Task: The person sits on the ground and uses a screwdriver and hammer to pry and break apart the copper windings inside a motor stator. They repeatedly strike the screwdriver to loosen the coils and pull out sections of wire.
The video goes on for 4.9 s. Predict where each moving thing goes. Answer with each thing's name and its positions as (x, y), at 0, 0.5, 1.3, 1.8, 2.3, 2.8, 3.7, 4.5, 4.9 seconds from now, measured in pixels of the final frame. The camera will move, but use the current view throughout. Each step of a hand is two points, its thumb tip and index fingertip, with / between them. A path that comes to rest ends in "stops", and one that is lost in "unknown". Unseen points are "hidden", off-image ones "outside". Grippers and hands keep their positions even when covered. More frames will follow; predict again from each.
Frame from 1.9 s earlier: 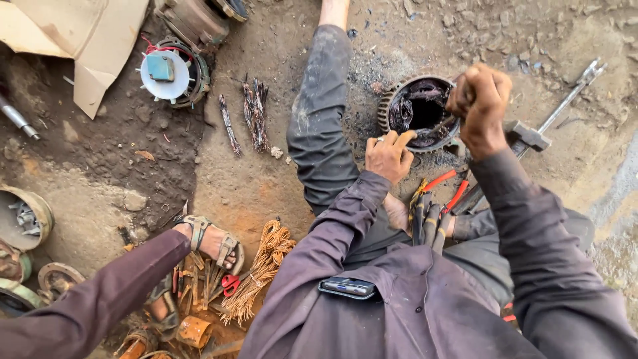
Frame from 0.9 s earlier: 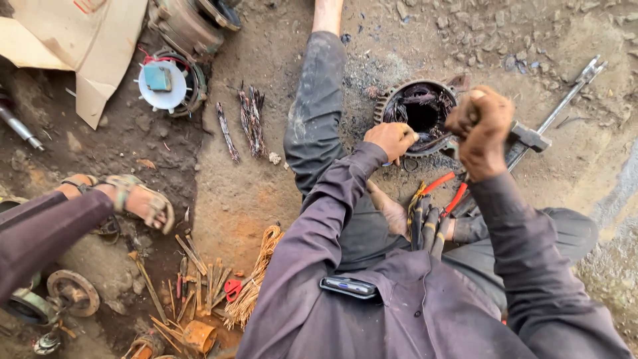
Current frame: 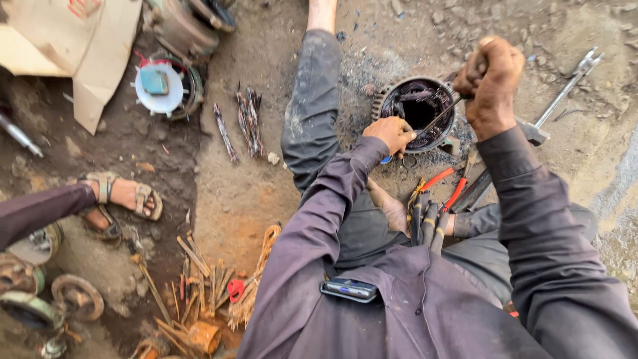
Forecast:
green-handled screwdriver: (455, 104) (463, 94) (451, 86) (451, 89) (445, 92) (454, 82) (533, 144) (480, 181) (480, 181)
left hand: (414, 136)/(412, 138) (411, 133)/(412, 130) (379, 124)/(382, 116) (379, 123)/(381, 115) (379, 123)/(381, 116) (378, 121)/(381, 114) (377, 123)/(378, 113) (391, 237)/(393, 216) (410, 269)/(416, 244)
right hand: (495, 34)/(498, 63) (505, 32)/(500, 62) (515, 13)/(481, 43) (502, 24)/(475, 53) (516, 18)/(483, 46) (500, 17)/(472, 45) (520, 124)/(517, 125) (482, 175)/(500, 167) (471, 174)/(488, 163)

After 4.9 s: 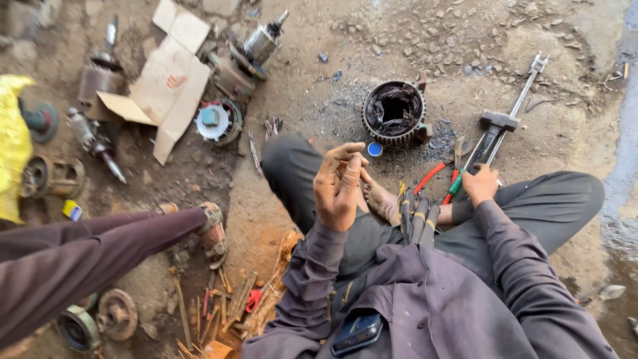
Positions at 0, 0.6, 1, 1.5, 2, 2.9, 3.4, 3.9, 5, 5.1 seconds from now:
green-handled screwdriver: (464, 171) (464, 171) (464, 171) (467, 165) (408, 175) (400, 163) (400, 163) stops
sledge hammer: (487, 146) (487, 146) (487, 146) (487, 146) (487, 146) (487, 146) (487, 139) (460, 123) (423, 96) (419, 113)
left hand: (356, 161)/(360, 144) (335, 132)/(343, 119) (363, 163)/(366, 150) (404, 181)/(406, 173) (406, 187)/(417, 193) (412, 181)/(412, 202) (414, 181)/(414, 200) (417, 178)/(417, 196) stops
right hand: (460, 166)/(475, 156) (411, 196)/(410, 189) (413, 215)/(422, 213) (452, 182)/(478, 177) (411, 194)/(408, 193) (440, 184)/(462, 175) (468, 163)/(473, 170) (471, 166)/(466, 165) (432, 150)/(440, 150) (423, 160)/(432, 158)

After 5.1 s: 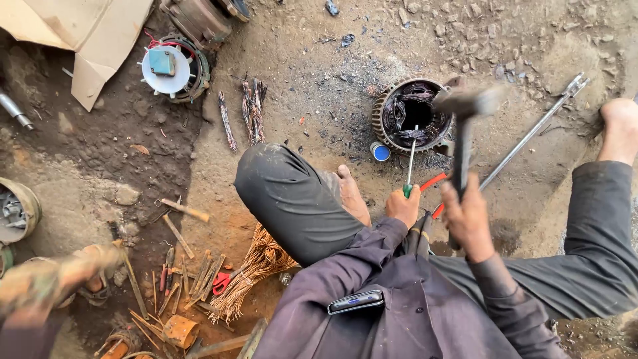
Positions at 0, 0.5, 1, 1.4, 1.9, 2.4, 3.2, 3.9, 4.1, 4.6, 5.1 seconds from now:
green-handled screwdriver: (411, 170) (410, 171) (411, 170) (411, 169) (412, 175) (423, 180) (423, 180) (423, 180) (423, 180) (423, 180) (411, 176)
sledge hammer: (463, 150) (465, 152) (454, 179) (455, 149) (473, 223) (483, 224) (485, 224) (488, 225) (489, 223) (486, 222) (476, 217)
left hand: (418, 185)/(413, 198) (419, 186)/(415, 201) (420, 186)/(416, 198) (420, 183)/(415, 195) (405, 176)/(390, 163) (444, 158)/(408, 133) (407, 113)/(413, 102) (410, 130)/(403, 121) (412, 120)/(404, 128) (390, 97)/(397, 92) (418, 178)/(419, 184)
right hand: (441, 188)/(449, 185) (449, 186)/(457, 186) (442, 208)/(448, 206) (446, 175)/(446, 178) (463, 245)/(459, 251) (469, 244)/(462, 248) (468, 242)/(460, 246) (469, 240)/(459, 245) (469, 240)/(460, 244) (466, 237)/(461, 244) (462, 236)/(460, 246)

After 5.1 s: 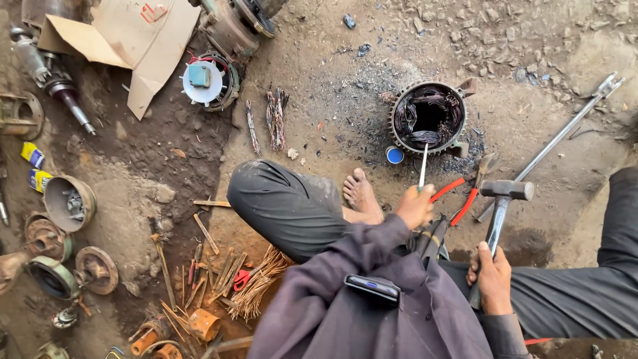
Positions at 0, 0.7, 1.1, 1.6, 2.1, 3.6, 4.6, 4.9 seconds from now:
green-handled screwdriver: (423, 177) (369, 117) (375, 116) (380, 110) stops
sledge hammer: (496, 224) (489, 225) (488, 225) (476, 206) (443, 164) (455, 157) (419, 161) (456, 159)
left hand: (435, 183)/(438, 190) (368, 123)/(362, 117) (376, 105)/(362, 118) (373, 100)/(358, 117) (375, 100)/(360, 117) (376, 101)/(362, 116) stops
right hand: (483, 245)/(481, 255) (476, 245)/(475, 255) (475, 244)/(475, 255) (457, 228)/(457, 228) (447, 177)/(428, 191) (445, 172)/(428, 185) (424, 175)/(409, 189) (452, 178)/(434, 189)

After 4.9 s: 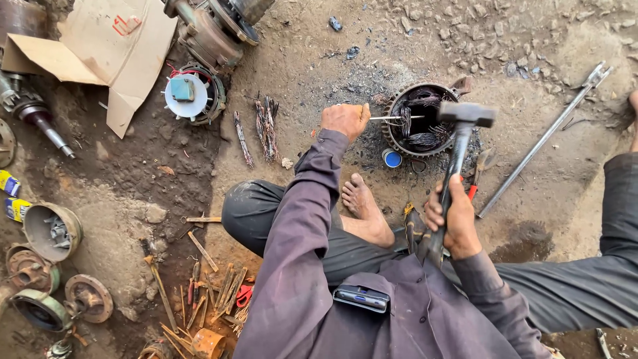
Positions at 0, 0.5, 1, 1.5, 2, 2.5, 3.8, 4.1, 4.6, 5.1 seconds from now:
green-handled screwdriver: (377, 118) (377, 118) (373, 124) (372, 124) (372, 122) (365, 118) (359, 116) (359, 116) (359, 119) (372, 101)
sledge hammer: (457, 160) (453, 158) (554, 150) (557, 163) (442, 165) (473, 159) (470, 142) (437, 149) (461, 183) (485, 225)
left hand: (369, 102)/(357, 117) (370, 101)/(357, 118) (362, 111)/(351, 130) (367, 108)/(353, 123) (366, 106)/(352, 120) (360, 101)/(346, 116) (353, 100)/(339, 117) (353, 100)/(340, 118) (351, 103)/(338, 115) (369, 83)/(350, 104)
right hand: (454, 179)/(436, 191) (446, 175)/(429, 187) (547, 182)/(513, 194) (545, 202)/(516, 208) (425, 187)/(433, 187) (459, 187)/(452, 197) (452, 173)/(453, 178) (428, 176)/(430, 185) (458, 210)/(455, 218) (483, 253)/(475, 263)

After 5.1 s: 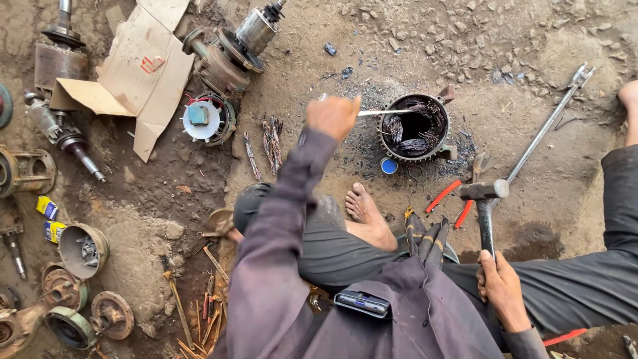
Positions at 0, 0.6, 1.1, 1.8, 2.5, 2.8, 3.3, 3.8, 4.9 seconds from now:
green-handled screwdriver: (365, 113) (385, 78) (390, 74) (399, 84) (405, 93) (403, 91) (409, 86) (413, 81) (415, 85)
sledge hammer: (485, 225) (484, 228) (483, 230) (485, 232) (488, 233) (486, 232) (471, 221) (438, 150) (467, 142)
left hand: (360, 97)/(345, 117) (390, 54)/(371, 57) (399, 55)/(379, 50) (402, 25)/(391, 28) (390, 13)/(397, 46) (386, 19)/(393, 47) (402, 8)/(410, 32) (407, 9)/(417, 29) (404, 12)/(417, 30)
right hand: (485, 253)/(480, 265) (484, 255)/(479, 269) (483, 256)/(478, 270) (485, 257)/(479, 271) (487, 258)/(481, 270) (482, 257)/(482, 271) (475, 247)/(473, 257) (442, 173)/(443, 183) (468, 176)/(468, 190)

